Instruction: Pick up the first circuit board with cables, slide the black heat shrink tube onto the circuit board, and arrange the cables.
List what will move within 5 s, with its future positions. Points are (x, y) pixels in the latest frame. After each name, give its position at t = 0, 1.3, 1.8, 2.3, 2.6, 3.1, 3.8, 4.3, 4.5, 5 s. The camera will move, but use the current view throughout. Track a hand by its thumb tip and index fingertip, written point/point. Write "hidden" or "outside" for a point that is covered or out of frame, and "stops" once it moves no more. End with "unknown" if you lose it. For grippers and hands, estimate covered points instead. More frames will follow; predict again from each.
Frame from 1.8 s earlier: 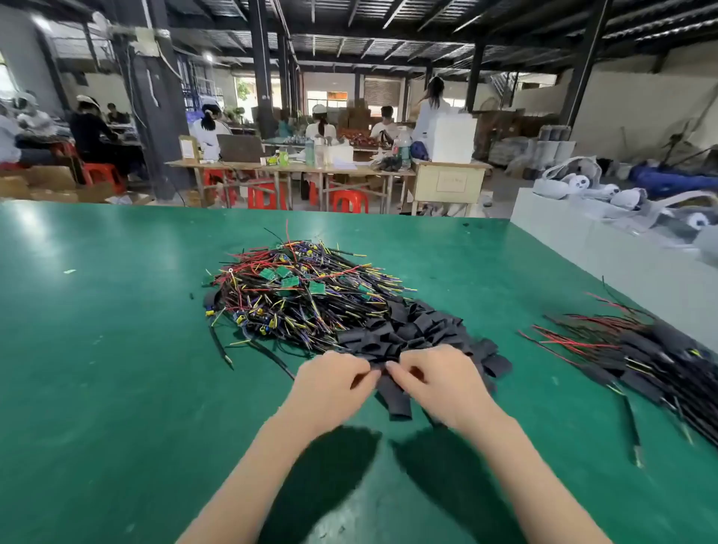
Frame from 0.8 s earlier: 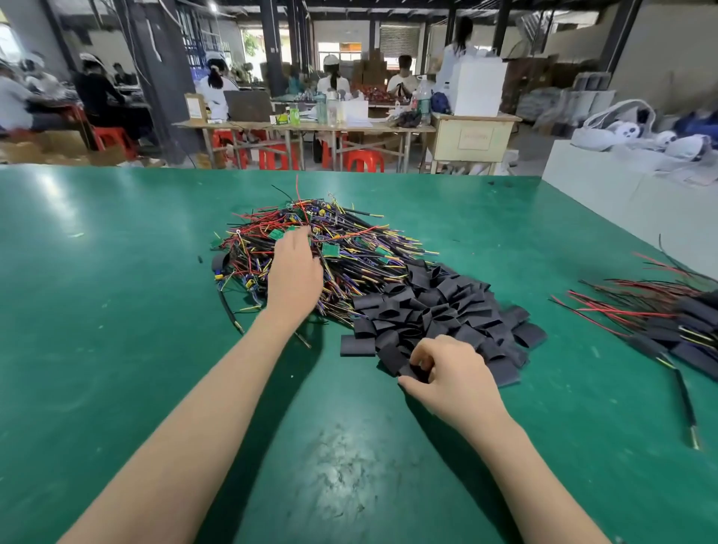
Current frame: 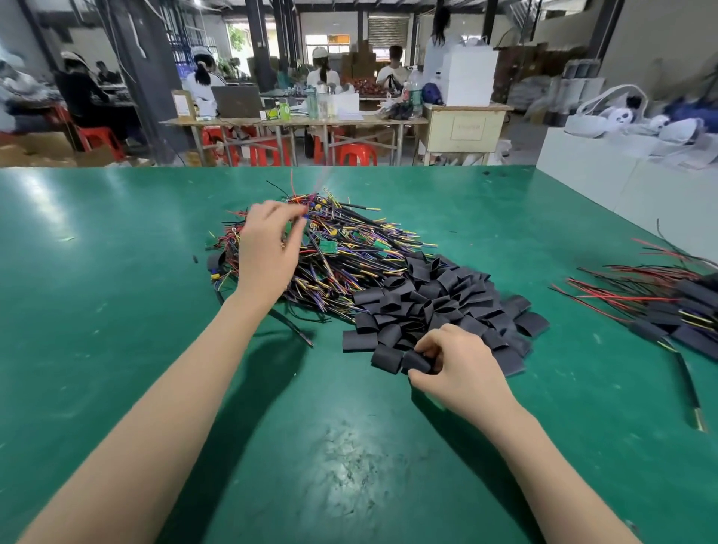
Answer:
circuit board with cables: (302, 213) (272, 300) (272, 293) (271, 295) (275, 298) (324, 315) (367, 340) stops
black heat shrink tube: (416, 362) (420, 347) (416, 351) (414, 353) (408, 351) (419, 340) (392, 344) stops
left hand: (300, 218)/(301, 207) (260, 281)/(274, 292) (259, 276)/(275, 284) (262, 279)/(275, 286) (265, 283)/(278, 291) (322, 302)/(322, 306) (367, 342)/(363, 332) (369, 341)/(368, 337) (363, 339)/(371, 333) (361, 342)/(361, 339)
right hand: (411, 368)/(415, 354) (417, 360)/(414, 342) (417, 365)/(413, 344) (414, 367)/(412, 348) (408, 368)/(404, 346) (419, 352)/(421, 334) (395, 358)/(393, 334) (389, 359)/(389, 335) (393, 356)/(393, 331) (389, 358)/(390, 329)

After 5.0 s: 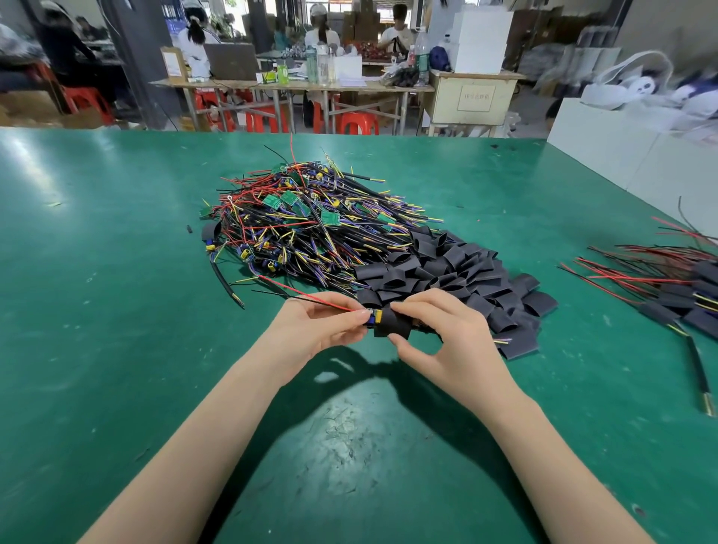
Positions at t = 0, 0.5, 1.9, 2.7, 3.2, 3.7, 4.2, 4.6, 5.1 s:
circuit board with cables: (376, 317) (371, 318) (384, 318) (383, 309) (382, 297) (377, 305) (379, 304) (378, 307) (462, 288)
black heat shrink tube: (395, 322) (391, 320) (399, 318) (396, 311) (393, 297) (388, 305) (389, 308) (386, 312) (468, 293)
left hand: (364, 319)/(364, 316) (363, 316)/(364, 316) (375, 321)/(371, 316) (377, 311)/(376, 301) (370, 305)/(367, 292) (371, 306)/(369, 303) (372, 298)/(398, 303) (373, 302)/(401, 310) (372, 306)/(394, 296)
right hand: (394, 336)/(396, 306) (391, 331)/(398, 303) (393, 337)/(395, 297) (391, 335)/(408, 339) (397, 314)/(400, 279) (391, 318)/(391, 287) (377, 316)/(384, 274) (372, 326)/(375, 289) (449, 301)/(459, 288)

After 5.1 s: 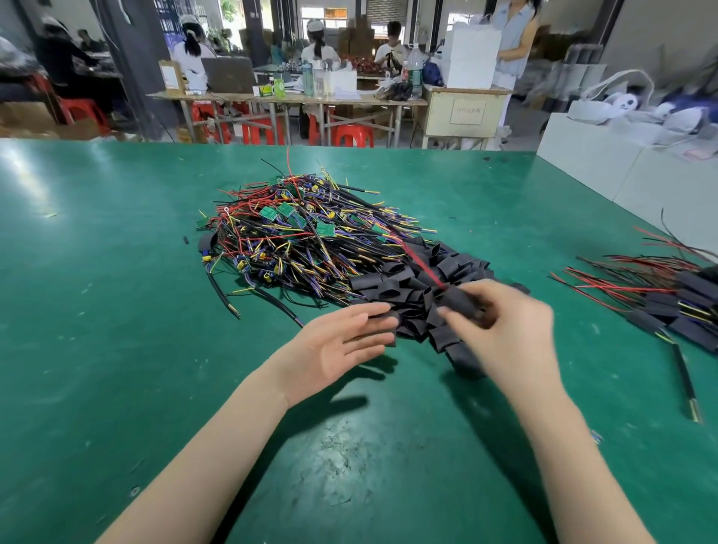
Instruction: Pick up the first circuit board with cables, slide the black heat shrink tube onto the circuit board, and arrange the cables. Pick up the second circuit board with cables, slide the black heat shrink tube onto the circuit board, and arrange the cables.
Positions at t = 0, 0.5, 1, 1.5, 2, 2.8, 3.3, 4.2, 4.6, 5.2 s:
circuit board with cables: (455, 298) (570, 343) (581, 351) stops
black heat shrink tube: (461, 303) (570, 344) hidden hidden hidden (580, 350) stops
circuit board with cables: (325, 230) (325, 230) (325, 230) (325, 230) (325, 230) (329, 230) (331, 230) (302, 285) (300, 294) (284, 288)
black heat shrink tube: hidden hidden (515, 351) (510, 349) (508, 345) (401, 373) (405, 373) (429, 334) (443, 321) (447, 312)
left hand: (368, 317)/(390, 306) (359, 308)/(386, 304) (311, 289)/(315, 267) (291, 279)/(296, 277) (269, 264)/(274, 268) (325, 234)/(329, 215) (323, 241)/(326, 232) (299, 264)/(322, 274) (293, 275)/(317, 278) (281, 269)/(297, 271)
right hand: (443, 311)/(453, 298) (566, 354)/(585, 351) (496, 344)/(531, 330) (505, 325)/(511, 318) (504, 334)/(512, 330) (392, 387)/(397, 362) (399, 388)/(403, 361) (419, 345)/(420, 334) (432, 330)/(440, 309) (438, 326)/(447, 310)

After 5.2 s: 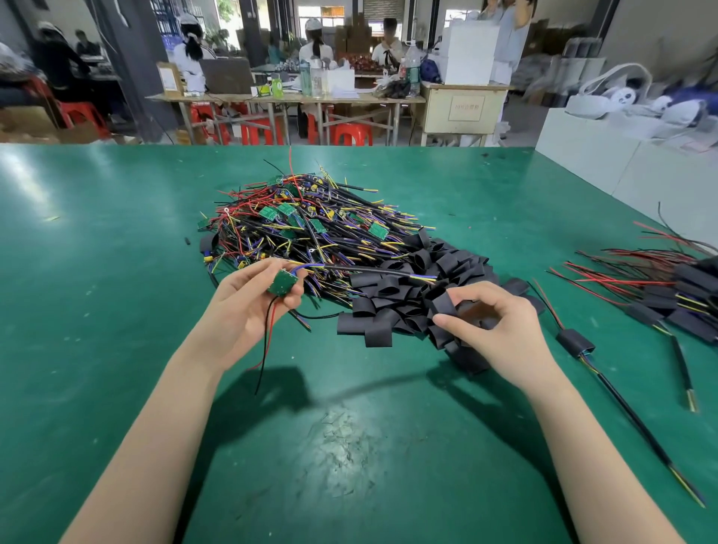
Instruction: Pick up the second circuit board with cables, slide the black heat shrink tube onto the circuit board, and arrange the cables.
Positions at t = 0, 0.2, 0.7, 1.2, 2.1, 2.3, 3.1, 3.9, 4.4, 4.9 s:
circuit board with cables: (283, 284) (286, 287) (306, 305) (366, 332) (379, 342) (379, 340) (387, 347) (601, 318) (593, 339) (604, 345)
black heat shrink tube: (444, 306) (445, 306) (449, 318) (412, 338) (413, 347) (408, 346) (398, 349) (601, 317) (592, 338) (603, 343)
left hand: (280, 266)/(296, 268) (282, 269)/(299, 272) (308, 293)/(325, 304) (379, 345)/(377, 326) (375, 355)/(378, 330) (378, 354)/(376, 332) (371, 349)/(371, 340) (336, 314)/(347, 314) (329, 311)/(342, 310) (299, 309)/(308, 293)
right hand: (436, 321)/(445, 304) (438, 318)/(444, 301) (441, 333)/(445, 307) (406, 359)/(401, 324) (405, 365)/(398, 333) (398, 364)/(393, 331) (389, 367)/(384, 337) (590, 327)/(606, 318) (597, 343)/(604, 324) (423, 336)/(420, 323)

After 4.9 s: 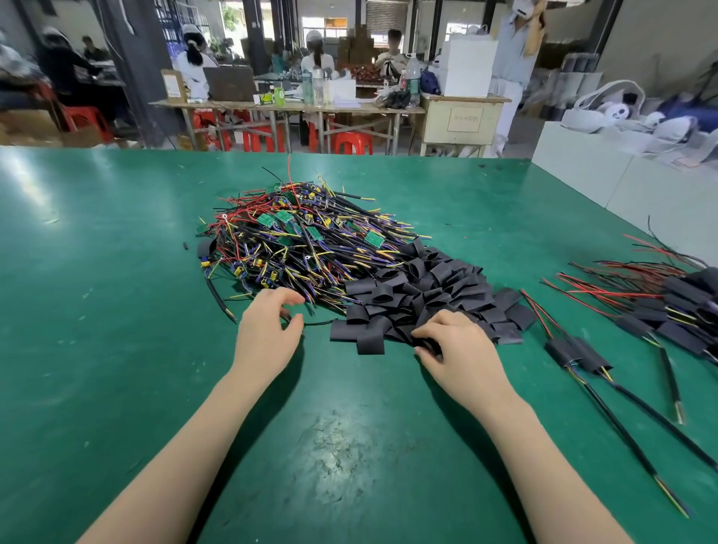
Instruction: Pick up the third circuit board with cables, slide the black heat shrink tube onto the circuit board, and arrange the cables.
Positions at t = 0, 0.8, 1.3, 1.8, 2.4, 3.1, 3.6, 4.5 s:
circuit board with cables: hidden (313, 232) (276, 192) (269, 190) (292, 299) (283, 311) (277, 260) (273, 300)
black heat shrink tube: (430, 345) (426, 335) (401, 350) (399, 351) (398, 350) (400, 352) (402, 346) (426, 318)
left hand: (294, 316)/(303, 300) (298, 247)/(306, 232) (274, 182)/(275, 179) (281, 181)/(281, 192) (288, 308)/(299, 284) (284, 316)/(293, 312) (289, 266)/(283, 255) (285, 280)/(299, 281)
right hand: (416, 345)/(413, 331) (413, 331)/(412, 330) (395, 354)/(392, 336) (390, 355)/(386, 329) (392, 353)/(384, 328) (391, 356)/(386, 327) (394, 352)/(390, 315) (419, 327)/(424, 285)

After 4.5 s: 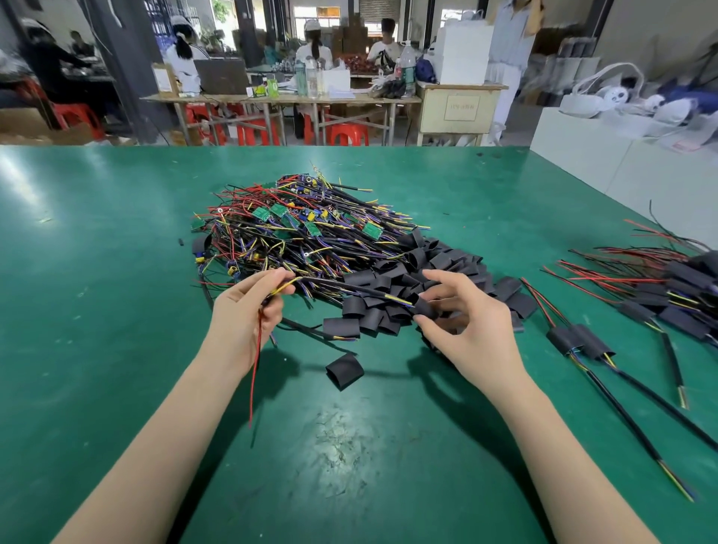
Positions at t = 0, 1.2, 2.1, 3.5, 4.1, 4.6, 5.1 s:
circuit board with cables: (269, 294) (340, 340) (360, 320) (358, 326) (357, 333) (355, 335) (349, 338)
black heat shrink tube: (425, 308) (385, 331) (387, 325) (381, 329) (377, 334) stops
left hand: (281, 274)/(295, 275) (354, 314)/(378, 335) (354, 317)/(357, 321) (361, 325)/(353, 320) (352, 330)/(352, 326) (352, 334)/(354, 327) (351, 333)/(347, 326)
right hand: (419, 318)/(423, 275) (384, 342)/(376, 308) (385, 337)/(383, 308) (383, 346)/(376, 318) (386, 347)/(370, 321) (379, 353)/(367, 325) (375, 355)/(361, 324)

